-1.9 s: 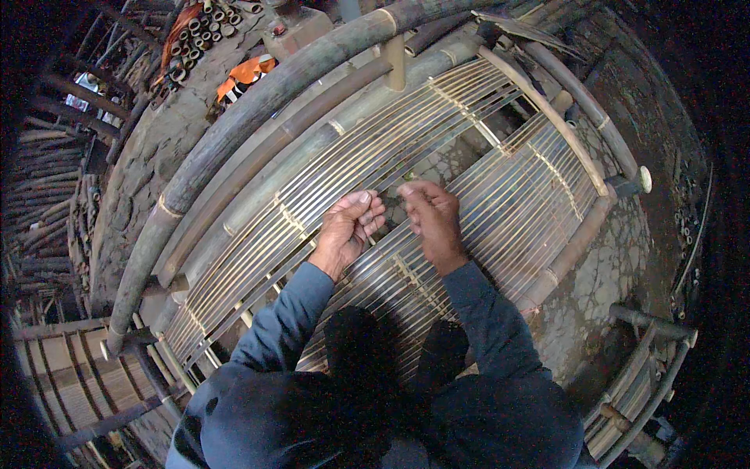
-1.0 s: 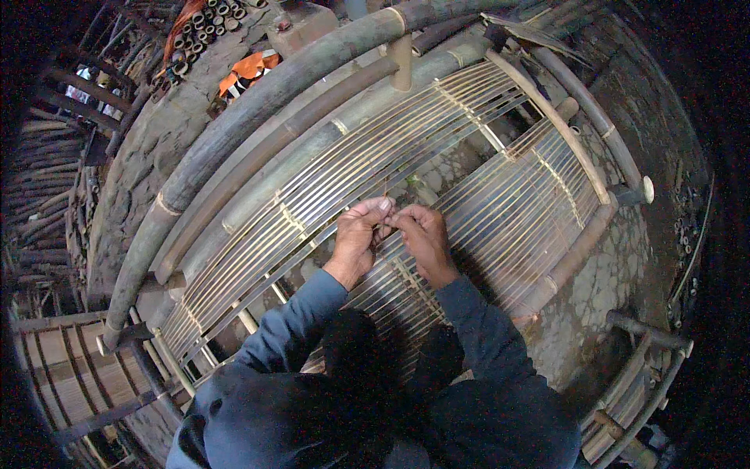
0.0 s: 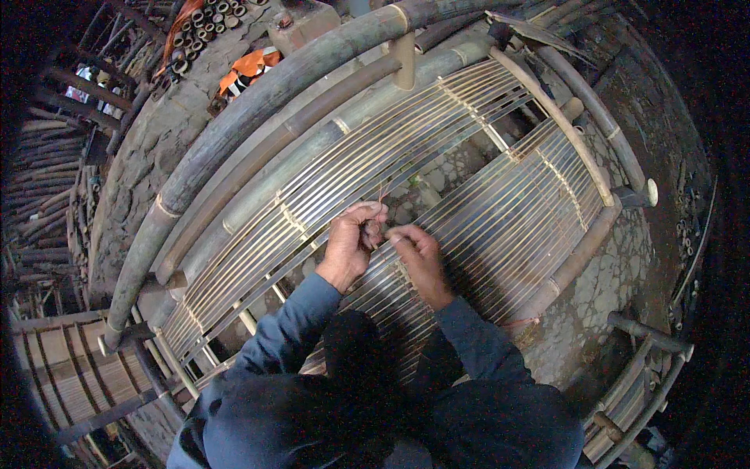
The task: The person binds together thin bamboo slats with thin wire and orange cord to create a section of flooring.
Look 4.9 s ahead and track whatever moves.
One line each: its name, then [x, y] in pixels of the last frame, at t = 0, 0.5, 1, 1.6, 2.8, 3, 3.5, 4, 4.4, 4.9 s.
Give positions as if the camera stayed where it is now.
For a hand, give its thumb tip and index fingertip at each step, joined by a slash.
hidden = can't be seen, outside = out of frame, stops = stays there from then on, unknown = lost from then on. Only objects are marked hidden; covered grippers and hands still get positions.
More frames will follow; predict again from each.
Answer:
thin wire: [381, 202] [395, 215] [396, 225] [395, 232] [380, 224] [379, 224] [386, 223] [385, 234] [386, 219] [392, 249]
left hand: [374, 207]/[380, 205] [381, 222]/[386, 222] [386, 227]/[390, 228] [390, 230]/[398, 234] [374, 226]/[376, 224] [373, 226]/[375, 223] [382, 222]/[380, 220] [374, 222]/[374, 218] [375, 215]/[376, 216] [387, 247]/[401, 247]
right hand: [393, 238]/[389, 233] [401, 223]/[387, 216] [406, 219]/[399, 215] [405, 228]/[406, 219] [387, 225]/[386, 225] [386, 227]/[382, 227] [394, 224]/[386, 223] [390, 237]/[388, 237] [394, 226]/[396, 216] [404, 253]/[401, 241]

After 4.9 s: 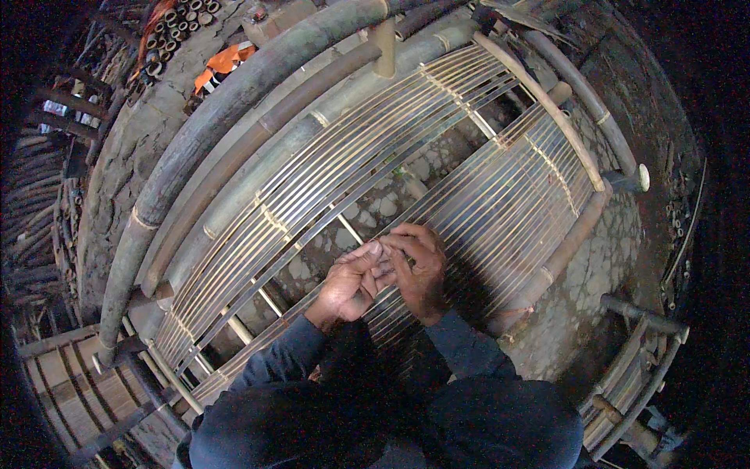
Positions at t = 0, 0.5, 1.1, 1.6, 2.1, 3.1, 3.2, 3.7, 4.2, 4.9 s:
thin wire: [381, 245] [372, 253] [368, 231] [368, 232] [365, 224] [494, 142] [524, 172] [587, 260] [559, 205] [556, 279]
orange cord: [518, 310] [517, 309] [516, 307] [515, 308] [517, 307] [568, 259] [560, 261] [594, 301] [551, 334] [539, 346]
left hand: [375, 244]/[390, 243] [371, 258]/[375, 254] [362, 235]/[363, 227] [363, 229]/[364, 224] [353, 221]/[354, 215] [479, 150]/[474, 161] [512, 173]/[505, 186] [585, 258]/[576, 261] [561, 201]/[554, 206] [565, 273]/[559, 276]
right hand: [393, 249]/[389, 237] [386, 264]/[382, 257] [374, 231]/[372, 228] [377, 230]/[372, 229] [379, 241]/[373, 245] [628, 350]/[657, 336] [609, 385]/[639, 372] outside [509, 416]/[518, 408] [501, 437]/[507, 431]

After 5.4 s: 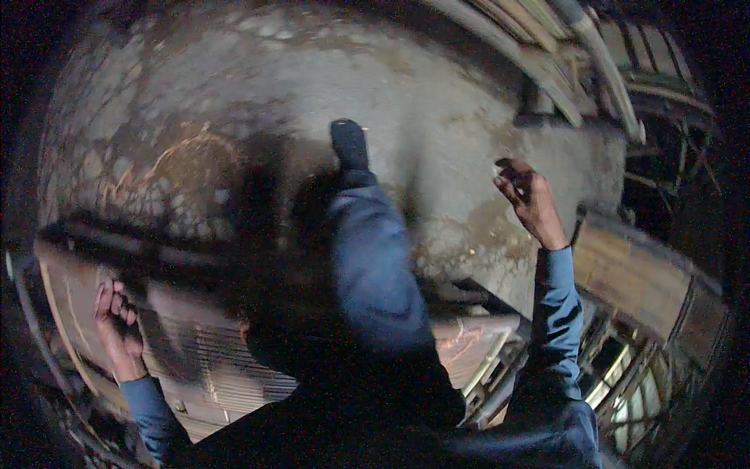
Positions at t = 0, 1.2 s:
orange cord: [182, 144] [70, 239]
left hand: [105, 286]/[107, 281] [112, 277]/[115, 263]
right hand: [500, 180]/[501, 164] [491, 229]/[500, 217]

